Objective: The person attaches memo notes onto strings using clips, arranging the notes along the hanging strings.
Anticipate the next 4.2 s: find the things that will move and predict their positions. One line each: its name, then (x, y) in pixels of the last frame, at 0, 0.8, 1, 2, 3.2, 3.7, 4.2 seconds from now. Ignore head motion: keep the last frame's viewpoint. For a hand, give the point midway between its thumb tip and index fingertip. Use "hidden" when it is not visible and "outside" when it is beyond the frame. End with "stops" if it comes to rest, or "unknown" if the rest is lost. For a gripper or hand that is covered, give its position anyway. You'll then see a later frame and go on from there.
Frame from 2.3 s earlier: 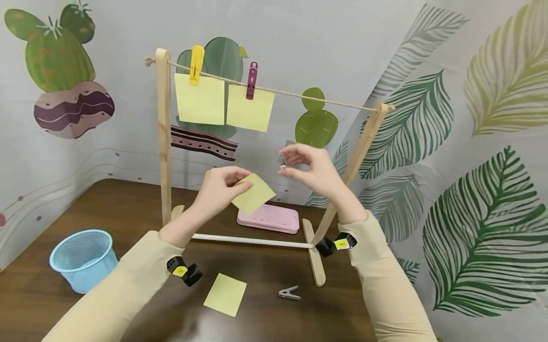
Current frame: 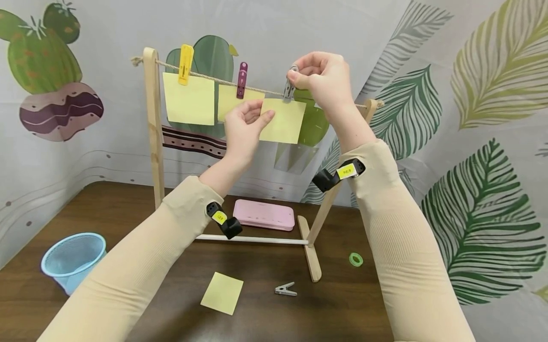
gray plastic clip: (290, 85) (286, 95) (286, 95) (285, 93) (287, 88) stops
left hand: (271, 105) (271, 106) (271, 107) (268, 114) (253, 127) (249, 140) (240, 166)
right hand: (290, 73) (284, 85) (284, 85) (282, 80) (299, 66) (311, 92) (309, 140)

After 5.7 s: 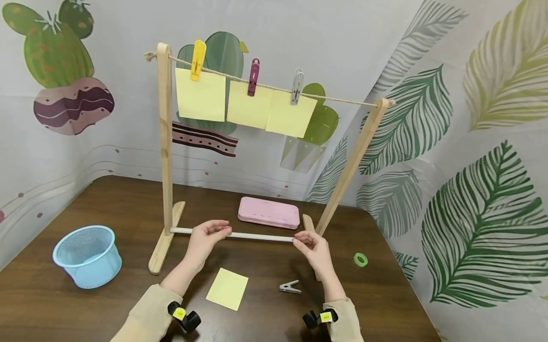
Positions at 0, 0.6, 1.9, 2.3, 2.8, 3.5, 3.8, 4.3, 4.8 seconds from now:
yellow memo note: (227, 289) (227, 289) (228, 287) (229, 282) (230, 278) stops
gray plastic clip: (290, 287) (290, 287) (290, 284) (290, 283) (287, 272) stops
left hand: (231, 227) (234, 242) (232, 287) (232, 284) (232, 281) (233, 276) (234, 275) (234, 276) (237, 270)
right hand: (296, 240) (285, 254) (289, 289) (290, 290) (286, 278) (289, 275) (293, 278) (293, 279) (292, 273)

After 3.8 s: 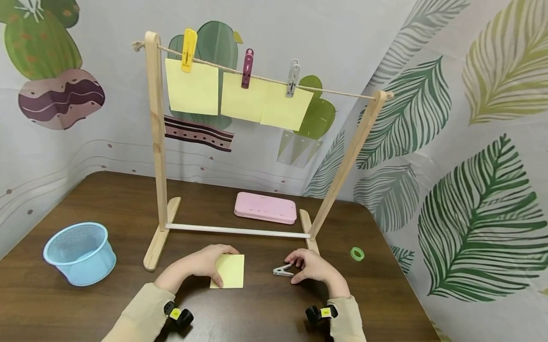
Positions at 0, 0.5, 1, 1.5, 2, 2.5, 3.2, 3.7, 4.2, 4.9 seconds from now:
yellow memo note: (228, 271) (228, 271) (227, 271) (227, 277) (228, 274) (229, 265) (247, 237) (261, 215) (282, 195) (326, 154)
gray plastic clip: (283, 271) (283, 271) (283, 267) (284, 263) (287, 259) (286, 255) (287, 244) (300, 211) (313, 181) (351, 108)
left hand: (230, 272) (230, 272) (233, 266) (232, 265) (231, 265) (231, 257) (246, 230) (259, 210) (278, 189) (318, 147)
right hand: (290, 273) (290, 275) (288, 269) (288, 264) (287, 257) (288, 252) (289, 246) (303, 210) (318, 177) (356, 100)

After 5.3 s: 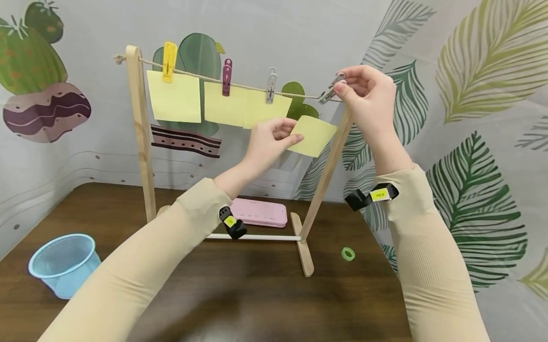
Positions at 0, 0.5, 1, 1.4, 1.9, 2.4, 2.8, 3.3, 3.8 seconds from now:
yellow memo note: (312, 136) (311, 130) (309, 128) (309, 127) (311, 126) (312, 124) stops
gray plastic clip: (331, 88) (324, 84) (324, 87) (322, 94) stops
left hand: (302, 130) (301, 124) (301, 123) (300, 122) (302, 121) (303, 121) (300, 122) (293, 124) (274, 136)
right hand: (336, 79) (327, 70) (326, 75) (325, 79) (321, 83) (321, 84) (319, 82) (322, 72) (333, 72)

